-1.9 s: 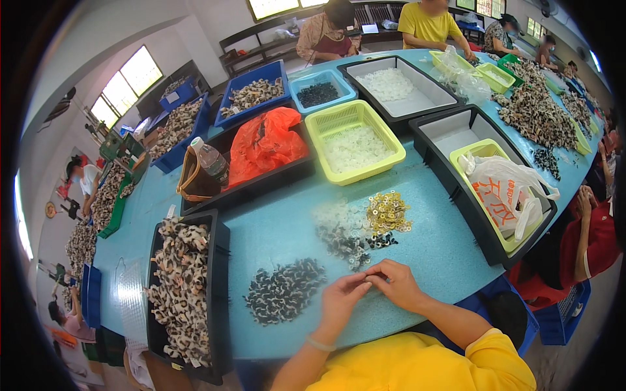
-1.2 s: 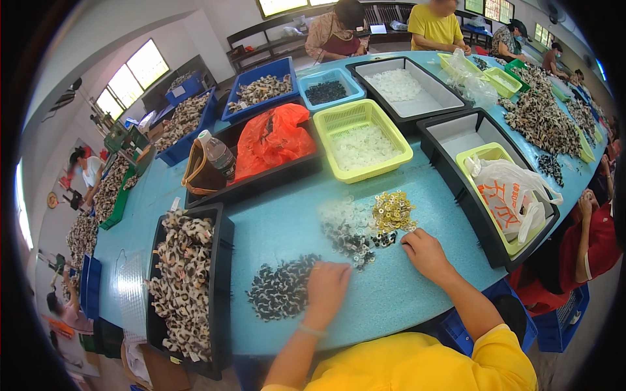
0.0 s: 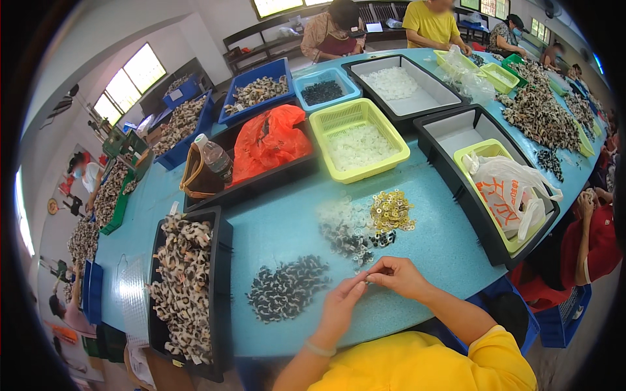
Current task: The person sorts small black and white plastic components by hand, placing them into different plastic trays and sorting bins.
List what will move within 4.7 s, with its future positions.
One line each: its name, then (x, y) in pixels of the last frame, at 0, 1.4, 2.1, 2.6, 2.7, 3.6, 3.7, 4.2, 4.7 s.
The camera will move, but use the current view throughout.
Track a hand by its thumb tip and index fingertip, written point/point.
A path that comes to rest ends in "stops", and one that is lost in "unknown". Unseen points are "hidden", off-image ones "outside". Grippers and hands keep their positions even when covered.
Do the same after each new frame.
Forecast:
small black plastic part: hidden hidden hidden (385, 249) (386, 252) (390, 245) (389, 259) (380, 269) (373, 262)
left hand: (361, 285)/(365, 274) (360, 277)/(359, 274) (366, 297)/(362, 288) (331, 284)/(331, 278) (342, 280)/(339, 273) (357, 266)/(355, 261) (359, 265)/(356, 259) (358, 265)/(356, 260) (350, 271)/(350, 265)
right hand: (369, 278)/(369, 273) (373, 284)/(370, 281) (370, 294)/(368, 287) (385, 255)/(386, 248) (387, 256)/(388, 249) (395, 245)/(394, 243) (393, 253)/(392, 252) (383, 269)/(378, 267) (378, 268)/(373, 263)

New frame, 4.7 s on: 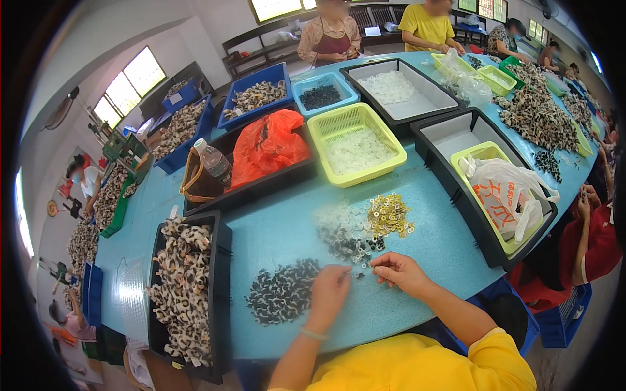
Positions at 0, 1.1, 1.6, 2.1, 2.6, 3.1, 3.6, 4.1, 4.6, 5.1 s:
small black plastic part: (371, 265) (367, 271) (373, 269) (360, 293) hidden hidden hidden hidden hidden hidden
small black plastic part: hidden hidden hidden hidden (385, 243) (393, 246) (370, 281) (366, 285) hidden hidden
left hand: (348, 274)/(348, 267) (360, 273)/(363, 263) (364, 279)/(360, 266) (356, 296)/(352, 290) (325, 299)/(325, 293) (363, 280)/(363, 275) (365, 283)/(364, 278) (363, 287)/(361, 283) (323, 294)/(323, 289) (321, 295)/(324, 289)
right hand: (376, 271)/(371, 266) (371, 271)/(368, 262) (376, 271)/(376, 264) (372, 293)/(368, 286) (385, 246)/(391, 243) (395, 249)/(396, 244) (376, 283)/(373, 282) (373, 286)/(369, 286) (407, 234)/(409, 231) (404, 247)/(403, 242)

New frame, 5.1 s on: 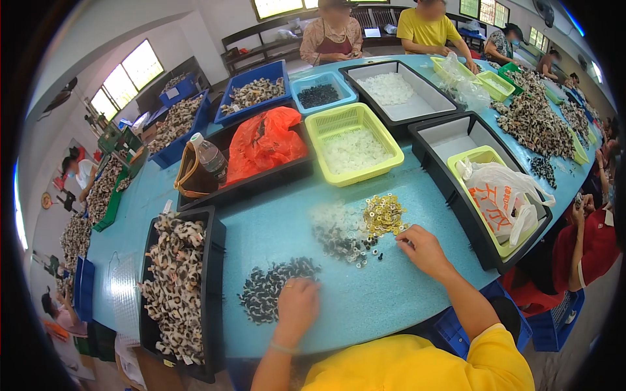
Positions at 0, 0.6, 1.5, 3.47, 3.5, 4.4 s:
small black plastic part: (379, 257) (379, 257) (405, 207) (417, 212) (415, 214) (410, 240)
left hand: (315, 294)/(318, 288) (318, 291)/(319, 284) (323, 293)/(324, 287) (351, 282)/(353, 278) (351, 282)/(354, 277) (390, 241)/(389, 240)
right hand: (399, 248)/(398, 243) (390, 257)/(390, 249) (407, 212)/(404, 205) (417, 217)/(416, 215) (417, 219)/(416, 216) (413, 243)/(410, 239)

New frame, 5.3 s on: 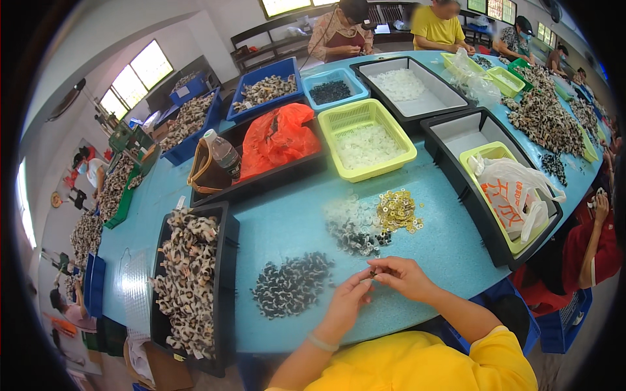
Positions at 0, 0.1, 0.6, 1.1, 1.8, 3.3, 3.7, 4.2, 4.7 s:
small black plastic part: (374, 272) (375, 273) (383, 282) (374, 280) (371, 283) hidden hidden hidden hidden
left hand: (370, 281)/(375, 270) (370, 288)/(375, 274) (374, 295)/(375, 278) (359, 275)/(360, 270) (369, 290)/(367, 280) (376, 261)/(376, 256) (368, 275)/(367, 271) (365, 279)/(367, 274) (371, 290)/(370, 276)
right hand: (376, 277)/(370, 266) (378, 283)/(368, 272) (387, 285)/(385, 278) (377, 284)/(376, 280) (374, 283)/(370, 280) (396, 258)/(397, 252) (383, 275)/(380, 272) (375, 276)/(370, 269) (375, 280)/(373, 274)

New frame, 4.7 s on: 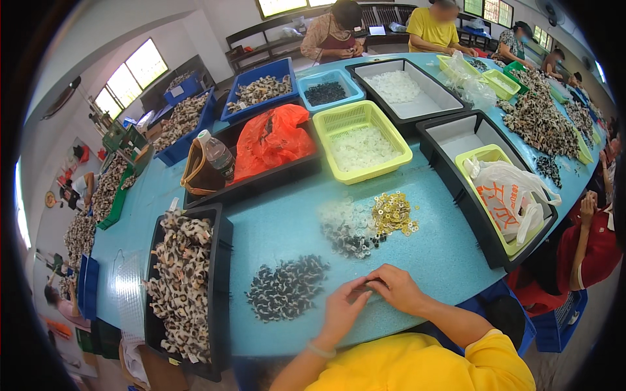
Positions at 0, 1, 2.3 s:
small black plastic part: hidden (388, 247) (367, 275)
left hand: (367, 293)/(365, 279) (334, 285)/(333, 280) (362, 281)/(362, 274)
right hand: (371, 283)/(369, 276) (393, 249)/(394, 242) (370, 279)/(367, 274)

